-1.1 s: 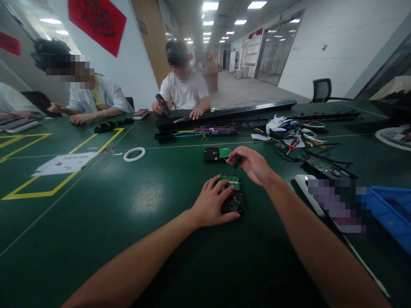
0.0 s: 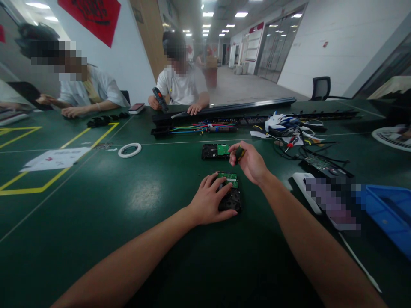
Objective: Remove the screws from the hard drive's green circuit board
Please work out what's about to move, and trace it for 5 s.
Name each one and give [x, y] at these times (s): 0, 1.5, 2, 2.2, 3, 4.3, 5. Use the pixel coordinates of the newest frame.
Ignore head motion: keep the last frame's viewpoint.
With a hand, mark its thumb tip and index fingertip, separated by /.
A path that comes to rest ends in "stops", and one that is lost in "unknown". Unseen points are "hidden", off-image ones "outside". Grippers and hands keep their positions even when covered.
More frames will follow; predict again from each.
right hand: [241, 139]/[232, 150] [241, 145]/[235, 152] [239, 144]/[232, 150] [242, 143]/[231, 148] [234, 149]/[227, 155] stops

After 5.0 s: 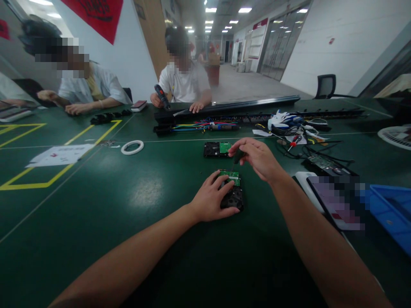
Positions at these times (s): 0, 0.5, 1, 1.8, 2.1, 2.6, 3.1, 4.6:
right hand: [239, 147]/[233, 149] [237, 147]/[231, 150] [235, 146]/[233, 149] [237, 153]/[231, 139] [234, 153]/[232, 142] [234, 153]/[233, 140] [235, 152]/[233, 141] [236, 152]/[232, 137]

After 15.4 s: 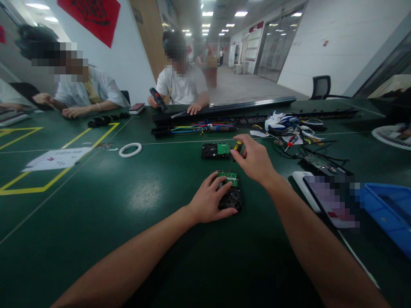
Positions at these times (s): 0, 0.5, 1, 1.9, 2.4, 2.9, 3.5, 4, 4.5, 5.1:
right hand: [234, 150]/[233, 141] [234, 152]/[230, 142] [234, 150]/[232, 143] [234, 150]/[231, 143] [234, 150]/[231, 143] [234, 149]/[231, 143] [232, 151]/[229, 146] [233, 153]/[229, 151] [230, 153]/[231, 154] unknown

